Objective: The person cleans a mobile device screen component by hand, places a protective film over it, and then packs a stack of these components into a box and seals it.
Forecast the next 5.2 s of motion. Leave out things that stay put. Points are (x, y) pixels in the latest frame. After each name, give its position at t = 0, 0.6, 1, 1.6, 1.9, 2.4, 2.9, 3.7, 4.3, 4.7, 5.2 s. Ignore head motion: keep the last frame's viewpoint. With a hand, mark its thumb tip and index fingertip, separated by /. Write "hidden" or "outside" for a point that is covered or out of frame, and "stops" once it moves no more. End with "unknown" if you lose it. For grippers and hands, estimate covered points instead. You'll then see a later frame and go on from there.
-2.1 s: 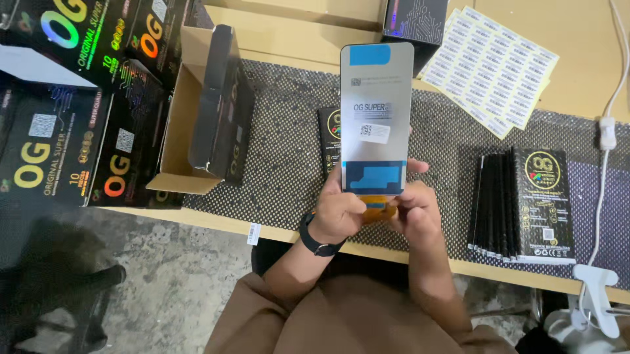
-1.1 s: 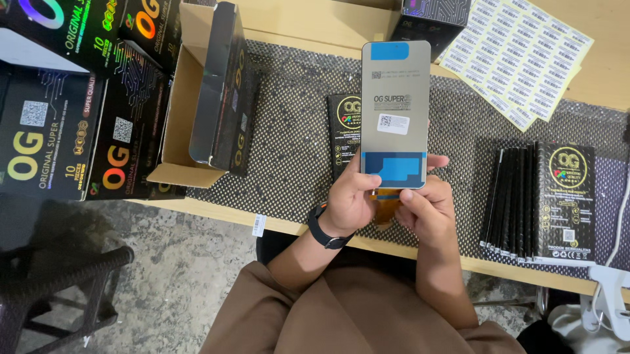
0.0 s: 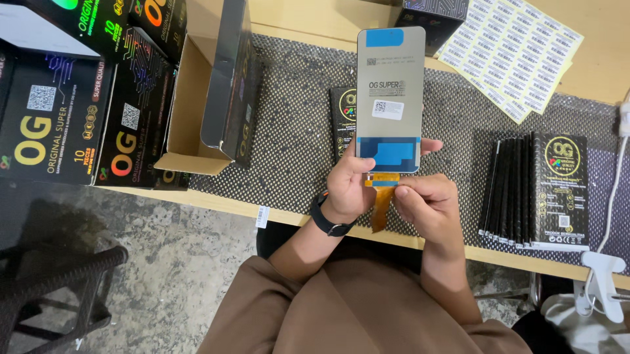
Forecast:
phone screen panel with flex cable: (390, 100) (382, 95) (382, 96) (377, 92) (382, 93) (389, 99) (391, 100) (408, 105) (398, 96) (389, 92) (400, 95)
left hand: (376, 163)/(406, 115) (370, 160)/(396, 108) (389, 180)/(401, 113) (385, 163)/(389, 113) (405, 175)/(398, 121) (403, 173)/(396, 134) (404, 177)/(397, 136) (405, 180)/(405, 134) (406, 170)/(372, 98) (395, 157)/(374, 97) (403, 168)/(395, 107)
right hand: (400, 191)/(393, 209) (384, 220)/(384, 217) (403, 239)/(424, 218) (401, 237)/(404, 208) (405, 210)/(412, 179) (406, 199)/(413, 175) (406, 198)/(413, 180) (424, 190)/(430, 136) (382, 168)/(446, 97) (395, 167)/(426, 117) (425, 174)/(416, 153)

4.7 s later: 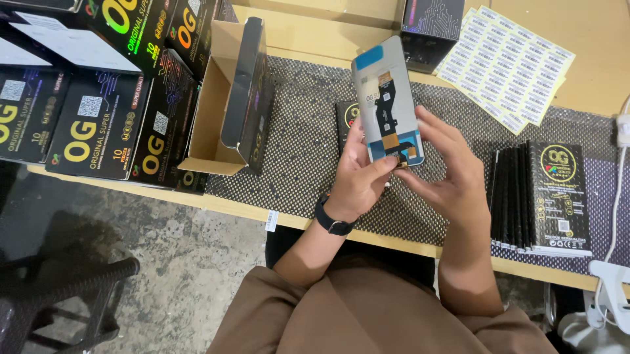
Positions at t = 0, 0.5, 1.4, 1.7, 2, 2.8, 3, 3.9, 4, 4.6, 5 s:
phone screen panel with flex cable: (388, 105) (397, 108) (477, 193) (478, 192) (470, 179) (460, 132) (454, 136) (439, 164) (433, 173) (429, 192) (424, 154)
left hand: (395, 165)/(376, 111) (404, 175)/(395, 120) (426, 244)/(454, 182) (425, 243)/(450, 177) (427, 233)/(445, 164) (443, 208)/(449, 169) (442, 212)/(455, 196) (439, 226)/(446, 217) (438, 216)/(446, 209) (438, 174)/(446, 155) (413, 178)/(413, 158)
right hand: (395, 173)/(421, 126) (421, 178)/(412, 159) (546, 193)/(520, 147) (548, 192)/(515, 143) (538, 180)/(546, 137) (470, 138)/(490, 98) (458, 139)/(464, 99) (444, 165)/(448, 106) (437, 172)/(439, 111) (429, 194)/(428, 133) (431, 153)/(451, 104)

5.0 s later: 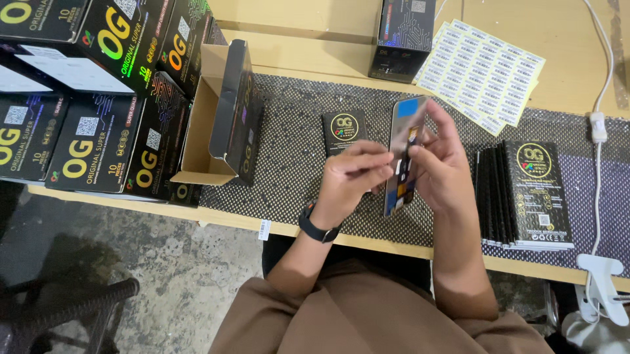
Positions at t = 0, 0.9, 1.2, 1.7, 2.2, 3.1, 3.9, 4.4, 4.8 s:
phone screen panel with flex cable: (404, 155) (401, 126) (401, 121) (406, 125) (401, 122) (404, 134) (415, 149) (409, 148) (403, 149)
clear protective film with OG logo: hidden (401, 126) (401, 121) (406, 125) (393, 124) (390, 193) (410, 196) (412, 193) (411, 189)
left hand: (393, 178)/(391, 159) (357, 166)/(363, 162) (357, 164)/(360, 154) (363, 173)/(371, 161) (359, 169)/(359, 151) (349, 167)/(348, 147) (358, 174)/(357, 154) stops
right hand: (411, 154)/(426, 108) (468, 132)/(457, 108) (471, 126)/(471, 114) (478, 122)/(475, 122) (425, 142)/(419, 138) (458, 216)/(454, 216) (472, 207)/(469, 207) (467, 202)/(464, 203) (461, 200)/(458, 201)

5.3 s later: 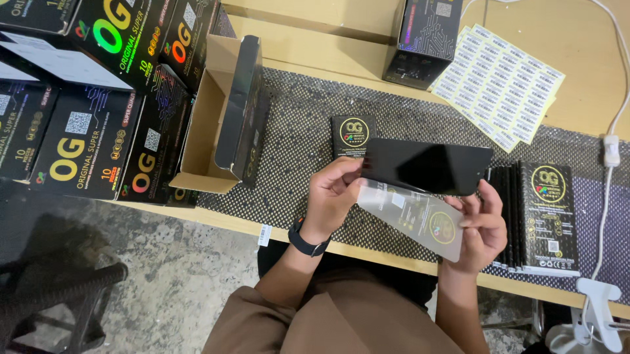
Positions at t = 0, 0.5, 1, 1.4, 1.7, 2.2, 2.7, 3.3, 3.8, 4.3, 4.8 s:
phone screen panel with flex cable: (426, 167) (426, 168) (414, 167) (410, 169) (410, 169) (412, 172) (415, 188) (416, 187) (418, 198) (414, 202) (420, 205)
clear protective film with OG logo: (411, 214) (403, 215) (397, 213) (394, 217) (395, 216) (415, 173) (415, 189) (416, 190) (418, 200) (415, 203) (423, 207)
left hand: (363, 185)/(363, 169) (364, 179)/(364, 162) (354, 178)/(353, 163) (353, 181)/(352, 168) (351, 184)/(348, 173) (352, 183)/(353, 171) (352, 190)/(356, 176) (353, 191)/(359, 176) (361, 208)/(380, 178) (363, 191)/(373, 182) (367, 192)/(378, 186)
right hand: (469, 234)/(467, 231) (463, 242)/(460, 238) (456, 237)/(450, 232) (454, 240)/(448, 235) (455, 241)/(449, 236) (481, 223)/(483, 210) (472, 222)/(488, 217) (477, 232)/(480, 231) (484, 230)/(482, 229) (482, 227)/(481, 228) (489, 225)/(490, 221)

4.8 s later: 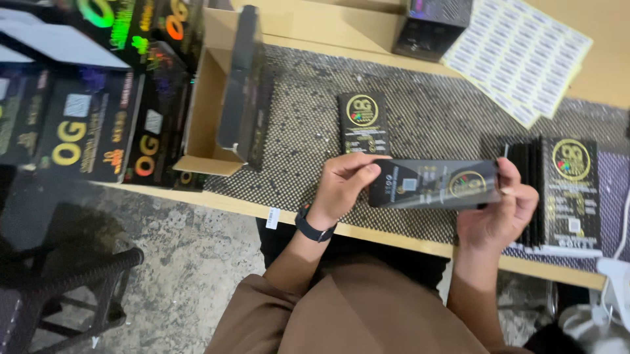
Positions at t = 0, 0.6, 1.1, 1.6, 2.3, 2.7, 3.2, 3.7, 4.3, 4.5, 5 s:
phone screen panel with flex cable: (433, 183) (449, 183) (404, 194) (388, 175) (375, 78) (350, 52) (372, 85) (347, 68) (354, 60) (355, 68) (355, 74)
clear protective film with OG logo: (436, 185) (454, 184) (412, 181) (410, 178) (380, 71) (352, 50) (376, 84) (349, 67) (357, 59) (357, 67) (356, 74)
left hand: (378, 171)/(389, 164) (378, 189)/(388, 173) (340, 187)/(349, 171) (322, 165)/(335, 147) (317, 141)/(314, 105) (346, 152)/(322, 128) (348, 175)/(334, 158) (334, 163)/(313, 145) (342, 159)/(320, 143) stops
right hand: (506, 202)/(508, 198) (545, 180)/(546, 171) unknown

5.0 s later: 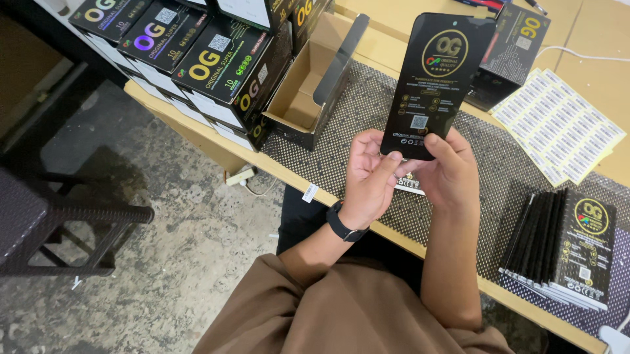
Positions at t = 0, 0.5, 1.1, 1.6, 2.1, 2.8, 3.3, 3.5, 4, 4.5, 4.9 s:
phone screen panel with flex cable: (436, 88) (435, 90) (437, 100) (430, 90) (448, 127) (449, 135) (443, 135) (439, 134) (435, 130) (420, 112) (379, 112)
clear protective film with OG logo: (437, 88) (436, 90) (437, 100) (430, 90) (448, 127) (449, 135) (443, 135) (439, 134) (435, 130) hidden hidden
left hand: (399, 157)/(385, 140) (398, 158)/(383, 141) (398, 165)/(384, 149) (396, 158)/(381, 142) (422, 154)/(414, 120) (446, 84)/(454, 81) (436, 91)/(447, 77) (432, 91)/(440, 85) (399, 83)/(423, 66) (414, 150)/(423, 123) (374, 182)/(390, 139)
right hand: (428, 137)/(422, 136) (454, 127)/(432, 122) (464, 97)/(452, 88) (466, 135)/(432, 133) (442, 156)/(444, 143) (441, 165)/(442, 155) (436, 163)/(437, 151) (433, 163)/(434, 151) (436, 157)/(433, 144) (401, 173)/(424, 131) (404, 233)/(415, 207)

